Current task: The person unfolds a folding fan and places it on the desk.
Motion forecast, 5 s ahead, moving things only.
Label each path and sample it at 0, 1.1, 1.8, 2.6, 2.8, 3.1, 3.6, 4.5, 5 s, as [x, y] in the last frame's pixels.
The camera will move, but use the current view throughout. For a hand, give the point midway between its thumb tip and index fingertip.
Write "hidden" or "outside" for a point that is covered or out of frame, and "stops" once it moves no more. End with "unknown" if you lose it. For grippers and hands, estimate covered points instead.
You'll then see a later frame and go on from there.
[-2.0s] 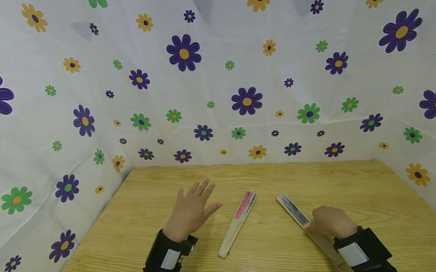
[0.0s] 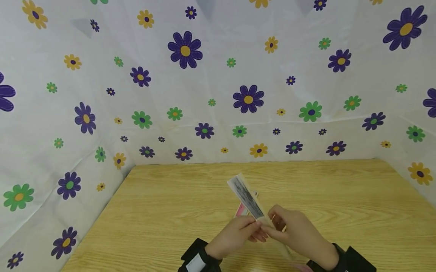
white floral folding fan with pink tassel: [260, 215] [265, 215] [265, 214] [265, 211] [265, 211] [266, 210] [267, 206] [269, 201] [270, 197]
left hand: [255, 221] [256, 224] [255, 223] [253, 220] [253, 220] [252, 219] [252, 216] [249, 213] [249, 212]
right hand: [256, 221] [259, 216] [261, 214] [266, 211] [267, 210] [269, 208] [272, 205] [277, 201] [279, 200]

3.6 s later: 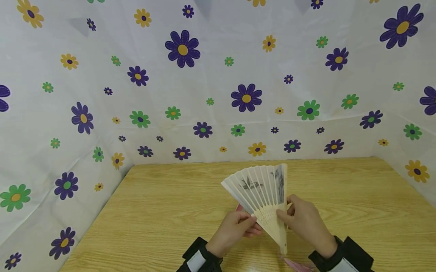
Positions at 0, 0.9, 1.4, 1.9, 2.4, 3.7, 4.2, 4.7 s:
white floral folding fan with pink tassel: [266, 205] [268, 200] [269, 196] [269, 192] [270, 188] [266, 179] [263, 175] [261, 173]
left hand: [250, 215] [248, 212] [247, 211] [246, 208] [243, 205] [236, 198] [232, 195] [231, 194]
right hand: [271, 204] [275, 200] [278, 199] [281, 196] [283, 194] [286, 188] stops

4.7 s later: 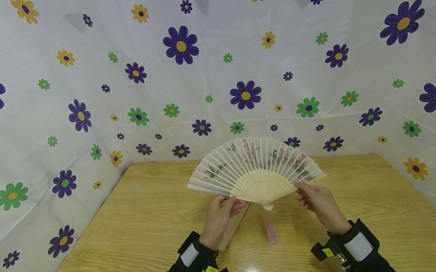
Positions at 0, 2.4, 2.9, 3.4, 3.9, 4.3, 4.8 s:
white floral folding fan with pink tassel: [260, 171] [334, 189] stops
pink cherry blossom folding fan: [235, 222] [235, 222] [235, 222] [235, 222] [227, 215] [224, 190] [234, 189]
left hand: [230, 192] [280, 193] [205, 174] [208, 190] [215, 191] [220, 188] [233, 187]

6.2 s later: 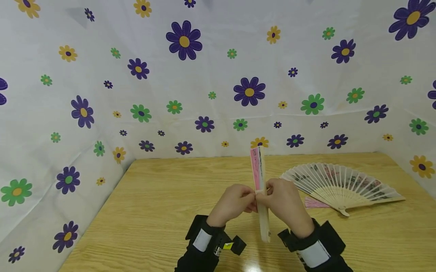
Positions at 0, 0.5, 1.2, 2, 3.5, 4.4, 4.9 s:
pink cherry blossom folding fan: [261, 192] [259, 190] [257, 186] [260, 182] [262, 171] [261, 158] [259, 151]
left hand: [249, 195] [247, 195] [242, 193] [241, 192] [237, 180] [229, 175] [226, 170]
right hand: [252, 192] [255, 192] [260, 188] [264, 185] [277, 177] [284, 170] [286, 166]

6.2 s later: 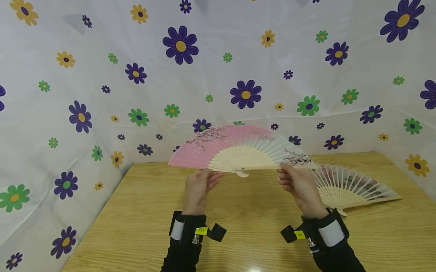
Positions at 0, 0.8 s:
pink cherry blossom folding fan: [242, 149] [219, 184]
left hand: [207, 168] [191, 193]
right hand: [268, 167] [241, 192]

